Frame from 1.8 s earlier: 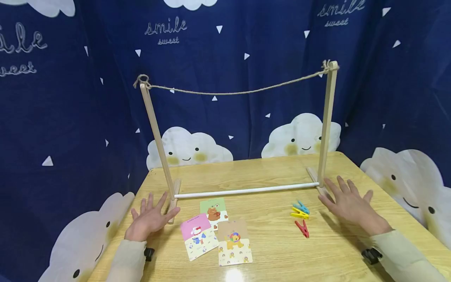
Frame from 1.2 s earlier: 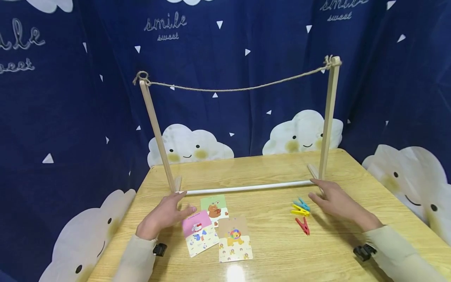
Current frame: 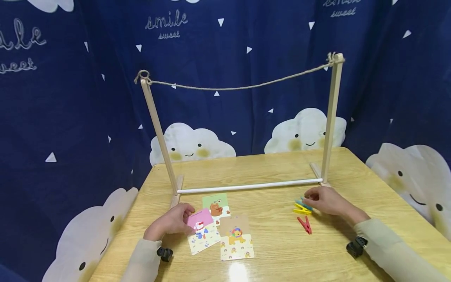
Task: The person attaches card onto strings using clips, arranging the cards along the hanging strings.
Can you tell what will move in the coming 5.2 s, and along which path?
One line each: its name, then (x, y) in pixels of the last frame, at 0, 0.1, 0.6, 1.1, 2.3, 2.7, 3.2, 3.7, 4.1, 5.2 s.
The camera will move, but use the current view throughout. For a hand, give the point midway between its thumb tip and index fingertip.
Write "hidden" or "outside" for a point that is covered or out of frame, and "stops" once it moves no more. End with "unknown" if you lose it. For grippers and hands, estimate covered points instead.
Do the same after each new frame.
pink Hello Kitty card: (202, 231) (202, 231) (202, 230) (200, 225) (199, 155) (201, 136) (198, 122) (197, 117) stops
blue clothespin: (304, 204) (304, 204) (301, 200) (301, 200) (257, 154) (234, 131) (212, 88) (199, 77) (199, 83) (194, 92)
left hand: (196, 222) (196, 222) (197, 222) (196, 213) (195, 147) (195, 128) (192, 114) (190, 108) stops
right hand: (304, 200) (304, 200) (302, 201) (302, 201) (258, 152) (236, 127) (216, 83) (204, 70) (202, 75) (197, 85)

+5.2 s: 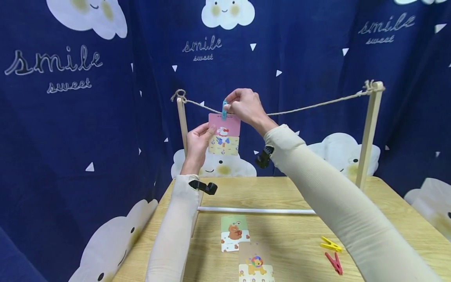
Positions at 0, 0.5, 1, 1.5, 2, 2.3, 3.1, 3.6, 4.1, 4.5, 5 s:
pink Hello Kitty card: (224, 135) (225, 135) (228, 144) stops
blue clothespin: (224, 110) (225, 111) (228, 121) stops
left hand: (217, 125) (218, 126) (214, 124) (218, 136) (236, 177) (238, 192) (250, 229) (248, 238) (251, 247) stops
right hand: (228, 104) (228, 104) (231, 102) (268, 113) (302, 169) (308, 191) (326, 222) (325, 232) (324, 240) stops

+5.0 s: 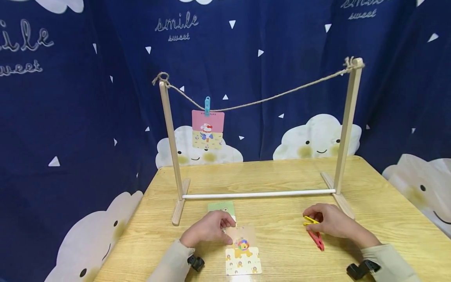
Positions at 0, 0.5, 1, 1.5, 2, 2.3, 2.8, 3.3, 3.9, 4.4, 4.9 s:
tan lion card: (242, 249) (243, 248) (245, 247) (246, 237) (245, 228) (244, 222) (247, 207) (251, 178) (250, 142) (253, 134) (251, 135)
yellow clothespin: (311, 221) (311, 221) (310, 221) (310, 221) (310, 219) (307, 217) (303, 203) (287, 169) (272, 119) (259, 94) (251, 91)
left hand: (236, 234) (236, 233) (238, 229) (237, 222) (234, 216) (233, 210) (238, 195) (240, 169) (239, 132) (243, 124) (242, 124)
right hand: (305, 222) (306, 222) (306, 221) (307, 221) (307, 218) (305, 215) (301, 200) (287, 166) (274, 115) (264, 87) (254, 86)

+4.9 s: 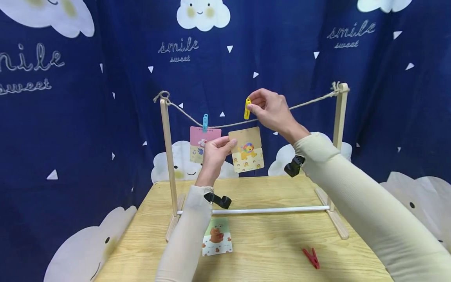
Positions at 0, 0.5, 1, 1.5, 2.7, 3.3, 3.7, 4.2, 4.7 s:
yellow clothespin: (247, 109) (245, 114) (245, 120) (246, 122) stops
left hand: (238, 139) (237, 138) (237, 138) (236, 138) (237, 137) (232, 139) (222, 146) (218, 174) (215, 196)
right hand: (250, 104) (247, 108) (247, 113) (248, 117) (246, 118) (248, 115) (261, 112) (288, 163) (301, 203)

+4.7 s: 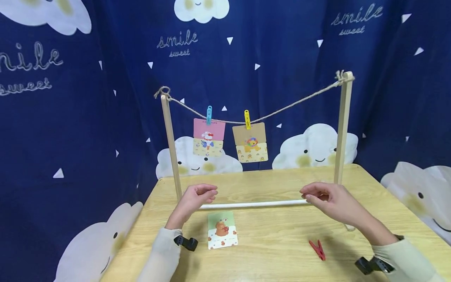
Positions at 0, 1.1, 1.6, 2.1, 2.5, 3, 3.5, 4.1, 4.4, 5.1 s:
green bear card: (222, 230) (222, 230) (222, 230) (222, 230) (223, 229) (224, 230) (224, 231) (225, 230) (228, 227) (233, 217)
red clothespin: (318, 250) (318, 250) (318, 250) (317, 249) (317, 247) (317, 247) (317, 246) (317, 243) (315, 242) (314, 232)
left hand: (218, 190) (212, 215) (213, 217) (214, 220) (214, 219) (214, 220) (214, 220) (217, 216) (219, 212) (223, 207)
right hand: (305, 196) (314, 238) (314, 242) (315, 246) (315, 246) (315, 246) (316, 245) (315, 243) (312, 238) (313, 226)

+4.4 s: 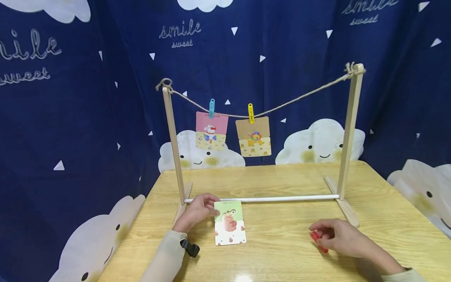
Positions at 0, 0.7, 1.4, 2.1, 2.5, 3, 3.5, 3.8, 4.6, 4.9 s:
green bear card: (230, 222) (235, 213) (248, 202) (276, 183) (292, 166) (308, 145) (306, 136) (304, 135) (301, 133) (300, 133)
red clothespin: (318, 240) (317, 230) (319, 205) (321, 138) (315, 103) (301, 80) (294, 86) (295, 89) (296, 99) (297, 100)
left hand: (221, 207) (224, 203) (238, 195) (265, 174) (280, 157) (295, 137) (294, 128) (292, 127) (289, 125) (289, 124)
right hand: (315, 236) (316, 224) (320, 201) (322, 134) (317, 96) (303, 73) (295, 81) (296, 84) (298, 93) (298, 95)

